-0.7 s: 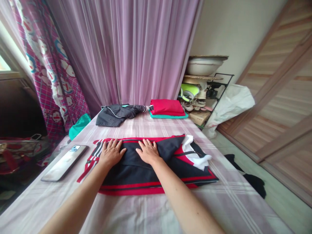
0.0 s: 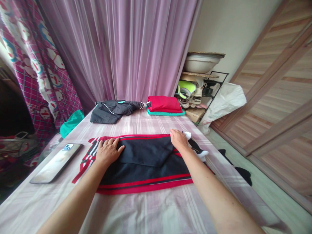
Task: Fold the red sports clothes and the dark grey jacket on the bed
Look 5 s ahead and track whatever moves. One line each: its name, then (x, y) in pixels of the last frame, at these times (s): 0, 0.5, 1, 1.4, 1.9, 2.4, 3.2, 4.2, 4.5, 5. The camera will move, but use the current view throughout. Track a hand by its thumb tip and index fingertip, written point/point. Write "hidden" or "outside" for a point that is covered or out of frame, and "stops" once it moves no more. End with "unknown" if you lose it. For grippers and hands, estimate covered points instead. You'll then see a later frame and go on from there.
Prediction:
navy and red sports jacket: (144, 164) (143, 165) (142, 162) (142, 160) (139, 158) (151, 158) (147, 158) (146, 157) (146, 157) (145, 159)
left hand: (123, 144)/(120, 139) (113, 137)/(108, 138) (124, 143)/(124, 137) (128, 146)/(127, 139) (127, 146)/(128, 139) (150, 153)/(148, 146) (122, 157)/(121, 151) stops
right hand: (171, 133)/(169, 130) (174, 132)/(176, 132) (152, 134)/(152, 129) (155, 142)/(157, 137) (142, 153)/(143, 145) (162, 155)/(161, 146) (163, 155)/(162, 147) (163, 155)/(162, 148) (163, 155)/(162, 148) (141, 144)/(141, 137)

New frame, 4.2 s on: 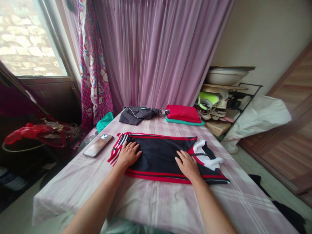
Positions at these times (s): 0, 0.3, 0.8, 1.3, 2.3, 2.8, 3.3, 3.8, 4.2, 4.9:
left hand: (141, 151)/(140, 145) (141, 151)/(140, 146) (141, 152)/(140, 145) (141, 152)/(140, 146) (140, 151)/(140, 145) (141, 151)/(140, 145) (141, 152)/(141, 146) (146, 145)/(145, 144) (147, 144)/(146, 138) (143, 145)/(141, 138)
right hand: (177, 158)/(176, 152) (177, 158)/(177, 152) (158, 143)/(158, 138) (178, 146)/(178, 143) (185, 155)/(183, 152) (181, 153)/(181, 145) (174, 159)/(172, 152) (173, 159)/(172, 153) (173, 159)/(171, 153) (150, 140)/(150, 134)

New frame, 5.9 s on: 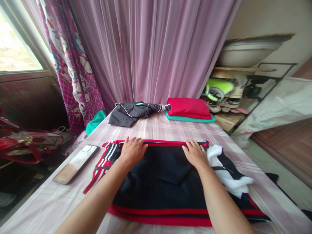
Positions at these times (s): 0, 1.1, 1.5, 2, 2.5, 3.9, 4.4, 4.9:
navy and red sports jacket: (163, 181) (160, 181) (159, 180) stops
right hand: (185, 146)/(185, 141) (165, 151)/(164, 144) (188, 145)/(188, 141) (203, 144)/(201, 141) (202, 140)/(204, 138) (196, 135)/(195, 129) (182, 139)/(183, 133) (181, 149)/(183, 143)

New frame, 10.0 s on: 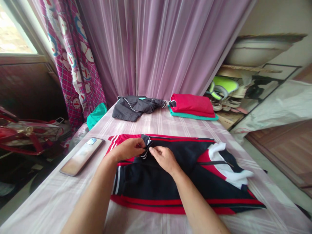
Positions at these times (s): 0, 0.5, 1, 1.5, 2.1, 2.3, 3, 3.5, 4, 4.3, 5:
left hand: (143, 152)/(144, 151) (150, 140)/(144, 140) (145, 136)/(139, 135) (135, 132)/(130, 135) (125, 140)/(122, 131) (121, 144)/(118, 135) (119, 165)/(116, 166) (113, 159)/(109, 161) (113, 168)/(110, 170) (111, 171)/(108, 166) (139, 177)/(139, 171)
right hand: (149, 148)/(150, 155) (157, 143)/(154, 144) (158, 146)/(156, 149) (157, 146)/(153, 145) (161, 149)/(157, 149) (161, 148)/(156, 148) (206, 166)/(200, 163) (204, 168)/(200, 165) (201, 168)/(197, 159) (185, 172)/(186, 158) (188, 164)/(183, 159)

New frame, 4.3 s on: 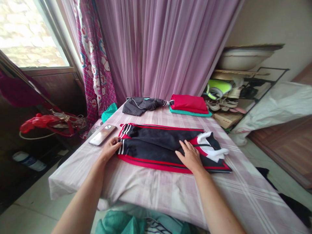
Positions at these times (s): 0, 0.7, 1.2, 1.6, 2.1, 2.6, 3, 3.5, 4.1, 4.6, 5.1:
navy and red sports jacket: (163, 148) (162, 147) (160, 146) (161, 147) (161, 146) (161, 147) (161, 147) (161, 146) (161, 146) (162, 143) (158, 139)
left hand: (122, 142)/(121, 141) (141, 148)/(142, 146) (138, 145)/(138, 143) (137, 145)/(138, 144) (138, 146)/(138, 144) (137, 146)/(138, 144) (138, 146)/(138, 145) (156, 143)/(159, 142) (181, 143)/(187, 142) (184, 133)/(186, 127) (183, 128)/(183, 123)
right hand: (177, 151)/(179, 141) (178, 143)/(176, 141) (180, 145)/(177, 144) (204, 144)/(208, 144) (200, 145)/(201, 139) (186, 147)/(185, 140) (186, 147)/(183, 141) (185, 148)/(182, 142) (211, 139)/(213, 132) (204, 123)/(201, 125) (192, 119)/(185, 121)

